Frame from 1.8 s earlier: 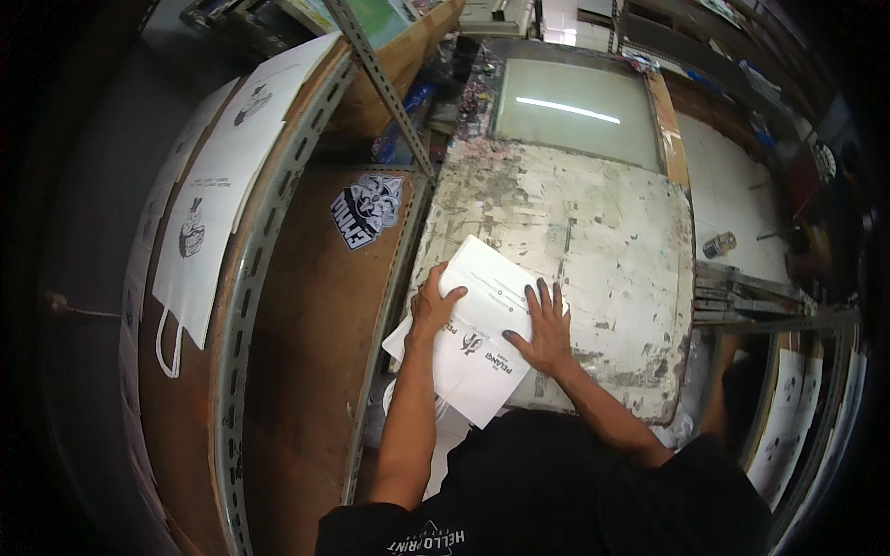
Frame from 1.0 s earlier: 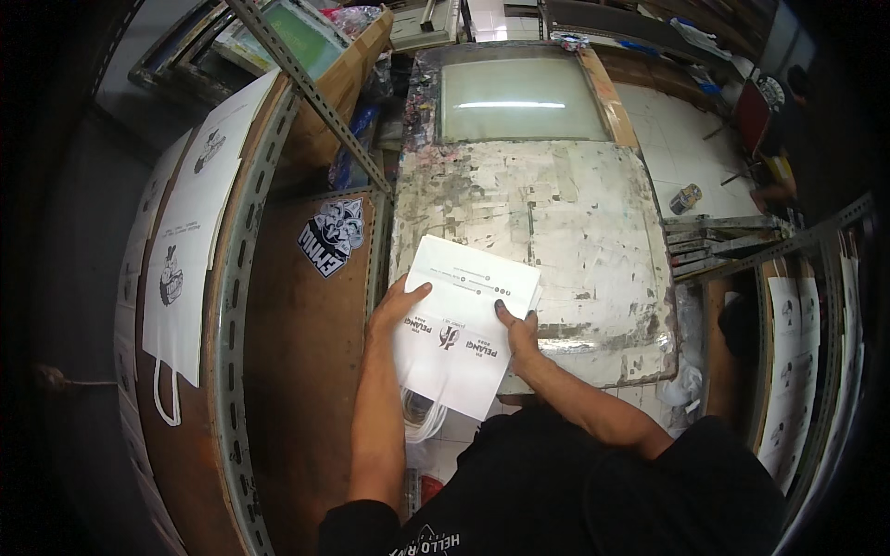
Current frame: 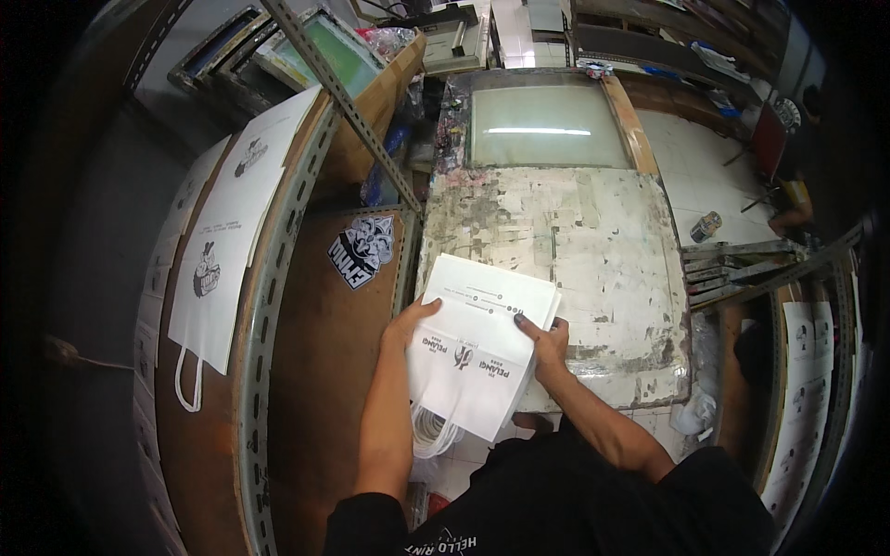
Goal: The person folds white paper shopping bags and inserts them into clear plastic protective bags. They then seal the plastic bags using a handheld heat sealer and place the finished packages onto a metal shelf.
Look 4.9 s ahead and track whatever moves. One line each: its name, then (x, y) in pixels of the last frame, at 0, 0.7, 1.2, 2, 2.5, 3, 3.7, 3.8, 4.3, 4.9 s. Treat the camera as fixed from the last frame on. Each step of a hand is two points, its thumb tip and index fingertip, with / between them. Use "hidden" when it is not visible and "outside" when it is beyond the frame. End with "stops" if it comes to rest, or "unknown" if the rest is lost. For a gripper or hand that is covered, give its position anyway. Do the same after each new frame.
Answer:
stack of white printed paper bags: (476, 345) (544, 336) (596, 337) (576, 349) stops
clear plastic bag: hidden hidden hidden (421, 447) (421, 451) (432, 503) (393, 310) (408, 290) (423, 299) (436, 396)
left hand: (441, 302)/(444, 295) (457, 326)/(463, 326) (562, 343)/(570, 348) (439, 427)/(433, 437) (446, 425)/(435, 426) (474, 526)/(473, 525) (446, 415)/(408, 412) (484, 381)/(438, 370) (479, 370)/(457, 351) (343, 408)/(336, 385)
right hand: (520, 319)/(546, 317) (541, 244)/(540, 236) (569, 257)/(566, 256) (589, 235)/(583, 208) (577, 269)/(564, 227) (527, 418)/(464, 404) (460, 267)/(463, 273) (460, 257)/(464, 263) (498, 258)/(503, 226) (525, 292)/(481, 235)

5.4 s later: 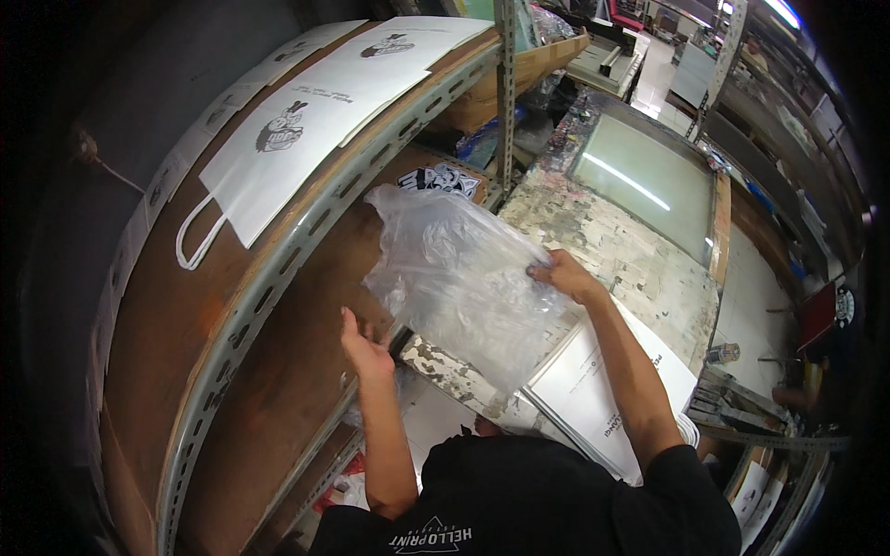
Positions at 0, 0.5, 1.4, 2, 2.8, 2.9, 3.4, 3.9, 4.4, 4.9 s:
stack of white printed paper bags: (595, 398) (595, 398) (595, 398) (595, 398) (616, 395) (617, 393) (616, 389) (611, 391) (598, 403) (574, 401)
clear plastic bag: (459, 278) (452, 267) (445, 273) (463, 266) (464, 297) (464, 297) (464, 297) (464, 297) (461, 295) (454, 291)
left hand: (348, 306)/(351, 308) (502, 361)/(474, 327) (457, 328)/(465, 317) (455, 352)/(464, 311) (533, 394)/(488, 357) (532, 385)/(495, 354) (528, 372)/(489, 355) (517, 378)/(487, 356) (481, 367)/(476, 340) (466, 389)/(493, 361)
right hand: (528, 272)/(531, 267) (532, 288)/(538, 249) (515, 308)/(516, 282) (551, 298)/(535, 277) (618, 329)/(618, 334) (620, 328)/(619, 336) (615, 330)/(614, 337) (614, 343)/(608, 333) (598, 362)/(589, 333) (564, 360)/(560, 326)

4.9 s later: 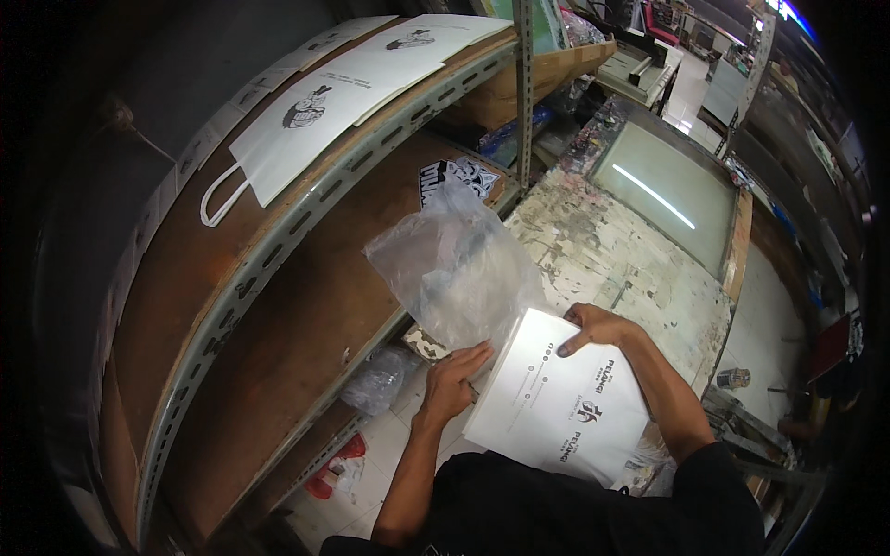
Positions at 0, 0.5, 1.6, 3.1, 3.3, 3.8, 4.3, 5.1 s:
stack of white printed paper bags: (567, 398) (564, 399) (611, 397) stops
clear plastic bag: (456, 271) (426, 312) (543, 264) (558, 264) (556, 257) (548, 263) (546, 267) (534, 270)
left hand: (463, 374)/(492, 349) (479, 389)/(500, 363) (504, 351)/(497, 350) (517, 369)/(514, 365) (511, 360)/(511, 352) (510, 359)/(512, 352) (517, 353)/(513, 347) (537, 354)/(521, 349)
right hand: (564, 358)/(565, 325) (564, 352)/(549, 317) (631, 341)/(630, 321) (627, 345)/(627, 329) (618, 342)/(617, 329) stops

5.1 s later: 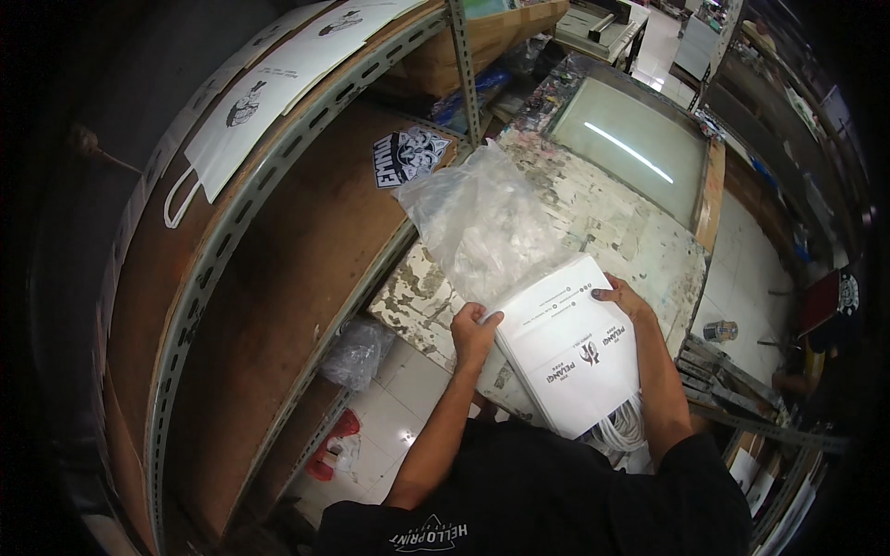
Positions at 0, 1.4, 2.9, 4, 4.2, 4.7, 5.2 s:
stack of white printed paper bags: (574, 345) (569, 350) (550, 330) stops
clear plastic bag: (484, 229) (469, 240) (541, 209) (540, 220) (539, 220) (544, 230) (542, 231)
left hand: (500, 313)/(484, 310) (503, 325)/(501, 322) (506, 270)/(517, 280) (488, 284)/(500, 287) (486, 284)/(501, 284) (490, 293)/(495, 288) (482, 290)/(493, 294)
right hand: (591, 295)/(587, 278) (595, 301)/(592, 278) (610, 291)/(610, 293) (596, 317)/(586, 303) (598, 322)/(588, 302) (597, 332)/(584, 308) (592, 337)/(581, 314)

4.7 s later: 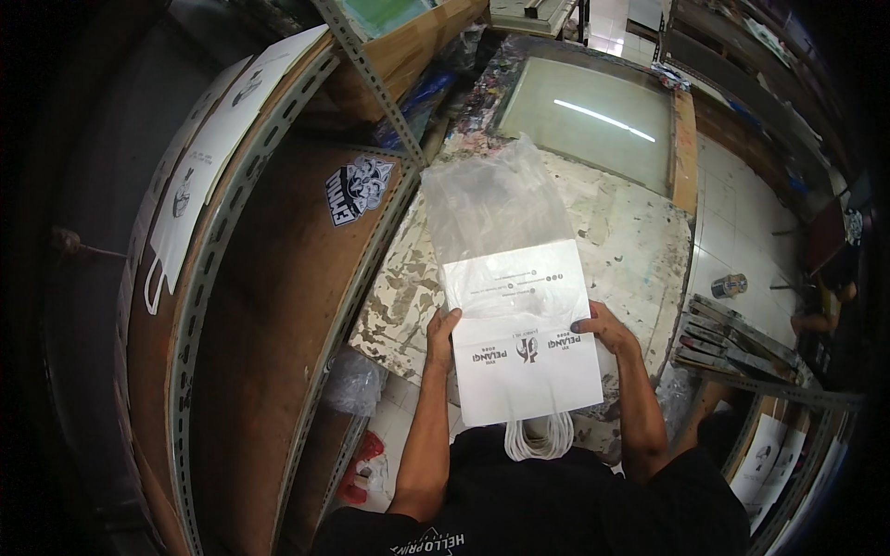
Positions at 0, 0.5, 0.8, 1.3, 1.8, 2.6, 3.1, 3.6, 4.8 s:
clear plastic bag: (501, 234) (499, 236) (504, 240) (500, 241) (502, 239) (504, 236) (506, 233) (511, 249) (509, 250)
left hand: (456, 310)/(465, 302) (448, 309)/(464, 308) (459, 318)/(465, 315) (454, 323)/(460, 319) (448, 277)/(461, 283) (465, 296)/(464, 282) (459, 304)/(462, 296) (458, 322)/(461, 315) (448, 286)/(467, 284)
right hand: (574, 330)/(562, 304) (571, 335)/(559, 311) (573, 340)/(561, 316) (568, 343)/(559, 318) (572, 283)/(558, 287) (569, 270)/(559, 277) (571, 298)/(563, 293) (575, 318)/(562, 295) (564, 254)/(550, 263)

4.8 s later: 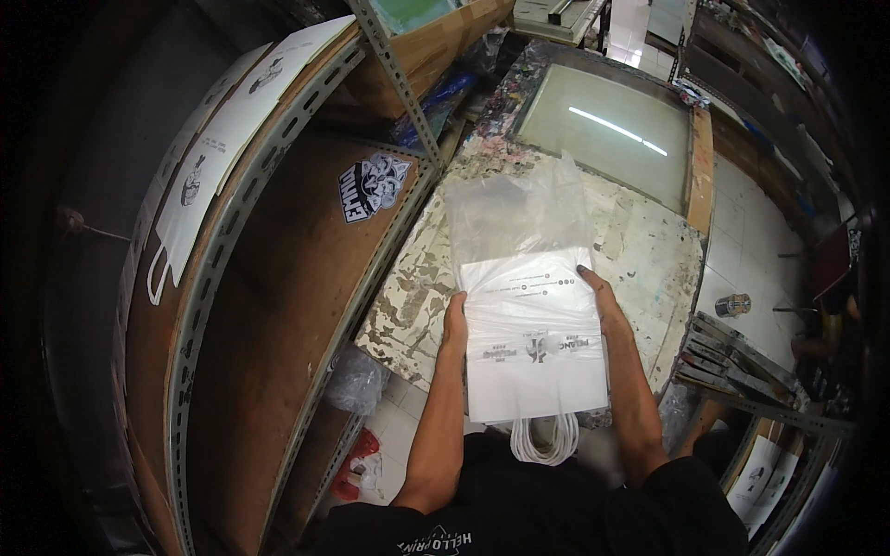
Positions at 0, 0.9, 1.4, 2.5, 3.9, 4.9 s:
clear plastic bag: (524, 259) (519, 259) (526, 275) (534, 312) (535, 325) (534, 335)
left hand: (460, 290)/(479, 290) (455, 315)/(461, 306) (476, 320)/(477, 316) (481, 358)/(471, 348) (473, 303)/(487, 304) (490, 422)/(468, 378)
right hand: (579, 266)/(564, 274) (576, 293)/(569, 277) (586, 303)/(572, 304) (589, 356)/(586, 350) (582, 296)/(569, 301) (597, 404)/(602, 373)

